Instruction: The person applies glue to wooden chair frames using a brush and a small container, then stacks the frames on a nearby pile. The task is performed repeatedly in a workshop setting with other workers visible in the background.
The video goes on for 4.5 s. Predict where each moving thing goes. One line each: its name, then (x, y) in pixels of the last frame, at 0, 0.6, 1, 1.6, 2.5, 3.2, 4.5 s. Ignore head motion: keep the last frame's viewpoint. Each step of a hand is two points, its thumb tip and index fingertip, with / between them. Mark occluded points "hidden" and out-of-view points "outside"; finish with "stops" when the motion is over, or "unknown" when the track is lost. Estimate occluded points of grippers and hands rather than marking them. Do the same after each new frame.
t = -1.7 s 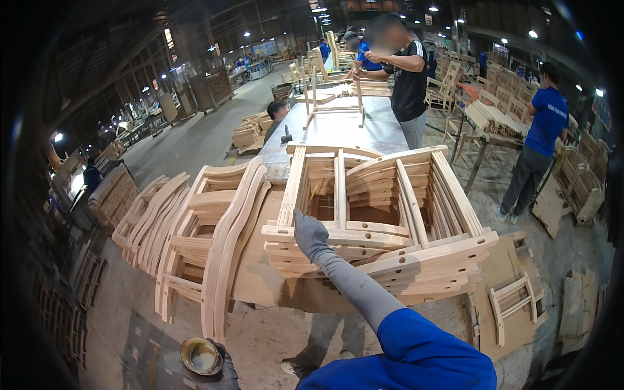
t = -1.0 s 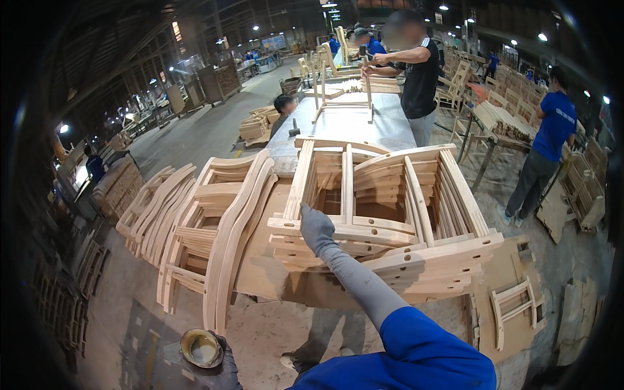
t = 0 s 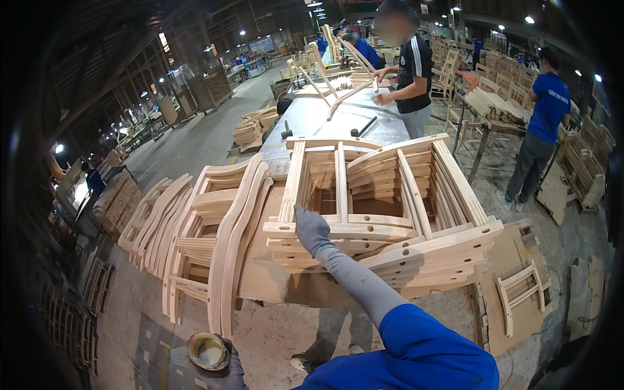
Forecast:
small round glue container: (209, 352) (212, 352) (214, 351) (213, 344) hidden (220, 336) (221, 348)
left hand: (211, 349)/(197, 338) (207, 353)/(201, 339) (196, 354)/(202, 339) (233, 341)/(208, 329) (244, 323)/(221, 310) (244, 333)/(220, 322) (200, 354)/(208, 338)

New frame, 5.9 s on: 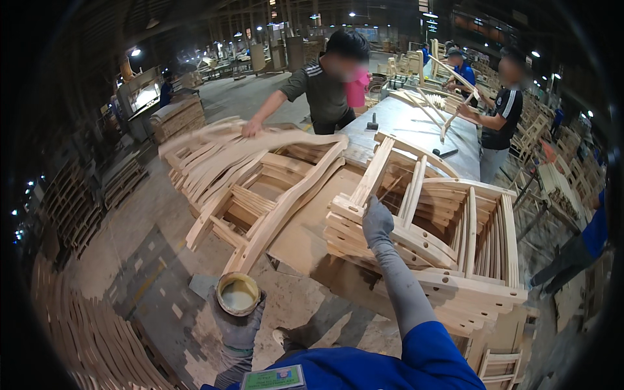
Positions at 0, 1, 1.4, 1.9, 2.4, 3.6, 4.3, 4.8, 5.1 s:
small round glue container: (238, 294) (240, 294) (241, 293) (236, 298) (223, 257) (148, 261) (152, 253) (162, 235) (158, 235)
thin glue brush: (388, 190) (384, 195) (387, 194) (389, 197) hidden (266, 178) (264, 174) (268, 187) (267, 190)
left hand: (260, 303)/(225, 280) (262, 301)/(229, 281) (254, 298)/(232, 280) (246, 303)/(227, 287) (226, 259)/(218, 249) (156, 256)/(139, 257) (164, 245)/(141, 242) (157, 228)/(155, 231) (170, 237)/(154, 227)
right hand: (372, 205)/(373, 199) (370, 205)/(373, 198) (372, 205)/(373, 199) (376, 205)/(376, 197) (383, 206)/(384, 196) (251, 205)/(256, 186) (254, 197)/(257, 186) (264, 201)/(264, 194) (264, 210)/(265, 206)

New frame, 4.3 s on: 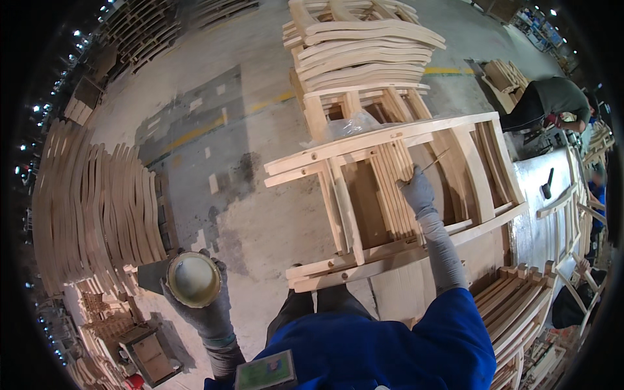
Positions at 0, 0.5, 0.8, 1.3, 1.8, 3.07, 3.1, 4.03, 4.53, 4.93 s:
small round glue container: (193, 280) (218, 265) (210, 265) (226, 276) (407, 304) (461, 282) stops
thin glue brush: (434, 162) (429, 192) (431, 207) hidden hidden (446, 329) (444, 325) hidden hidden hidden
left hand: (218, 271)/(172, 265) (208, 267)/(202, 244) (234, 262)/(202, 241) (250, 274)/(232, 245) (414, 278)/(422, 277) (463, 259)/(464, 252) (460, 263)/(462, 256) (192, 290)/(195, 290) (198, 226)/(204, 226) (216, 162)/(220, 156)
right hand: (398, 182)/(412, 166) (407, 204)/(414, 191) (401, 222)/(405, 214) (367, 286)/(374, 273) (370, 323)/(380, 314) (388, 318)/(390, 314) (388, 316)/(391, 311) (371, 260)/(398, 265) (365, 258)/(385, 267) (376, 281)/(390, 296)

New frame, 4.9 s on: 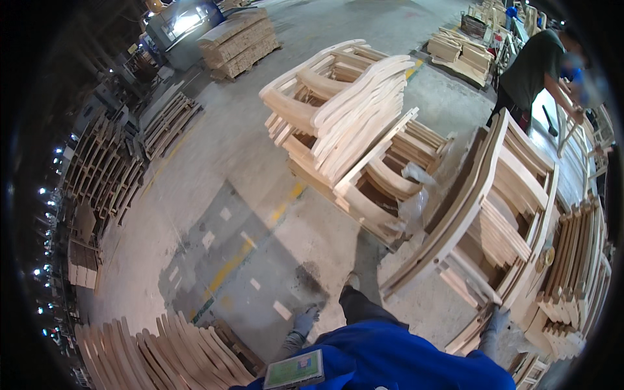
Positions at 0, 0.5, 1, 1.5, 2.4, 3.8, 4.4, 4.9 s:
wooden chair back frame: (331, 78) (331, 78) (339, 88) (325, 94) (301, 90) (495, 216) (505, 202) (518, 200)
left hand: (318, 308)/(315, 299) (320, 119)/(321, 116) (330, 81)/(331, 85) (311, 101)/(313, 102) (266, 134)/(270, 137) (512, 169)/(508, 167) (486, 122)/(487, 123) (377, 170)/(373, 181)
right hand: (500, 302)/(512, 303) (487, 310)/(492, 320) (400, 322)/(409, 335) (396, 115)/(406, 107) (295, 78)/(308, 77) (487, 230)/(474, 239) (469, 212)/(463, 217) (390, 215)/(396, 221)

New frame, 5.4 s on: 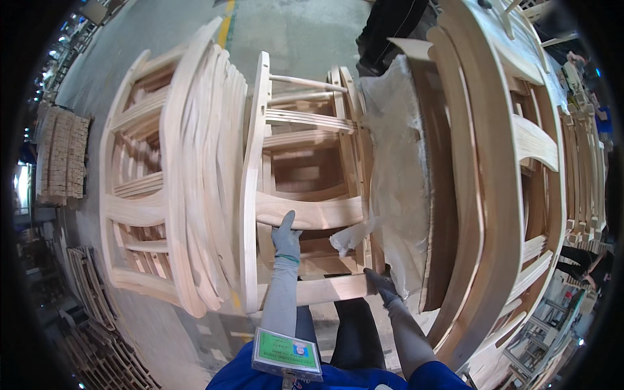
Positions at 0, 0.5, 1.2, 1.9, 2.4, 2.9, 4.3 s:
wooden chair back frame: (307, 171) (191, 174) outside (530, 250) (524, 212) (541, 195) (541, 195)
wooden chair back frame: (304, 166) (304, 166) (304, 166) (304, 166) (304, 166) (305, 174) (201, 223)
left hand: (293, 211)/(285, 207) (164, 294)/(152, 270) unknown
right hand: (365, 267)/(370, 269) (335, 256)/(398, 198) unknown

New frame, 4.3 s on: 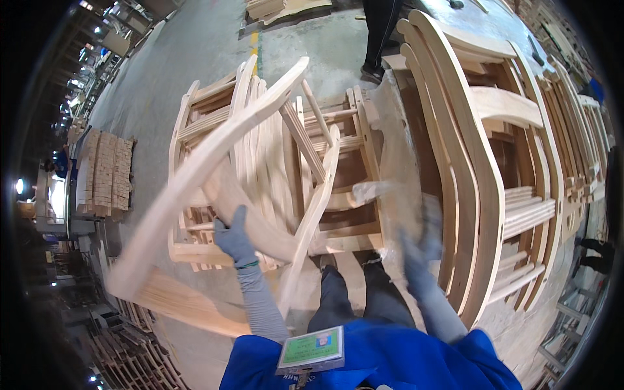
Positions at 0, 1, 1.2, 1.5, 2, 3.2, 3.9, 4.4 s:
wooden chair back frame: (263, 185) (68, 250) (242, 275) (479, 259) (507, 167) hidden (519, 152) (519, 152)
wooden chair back frame: (341, 171) (341, 171) (341, 171) (341, 171) (341, 171) (344, 178) (322, 183) (246, 231)
left hand: (242, 207)/(232, 206) (68, 269)/(69, 243) (60, 217)/(72, 182) (451, 120)/(439, 106) (510, 81)/(500, 74) (333, 198)/(334, 197) (312, 200)/(302, 197) (188, 272)/(176, 256)

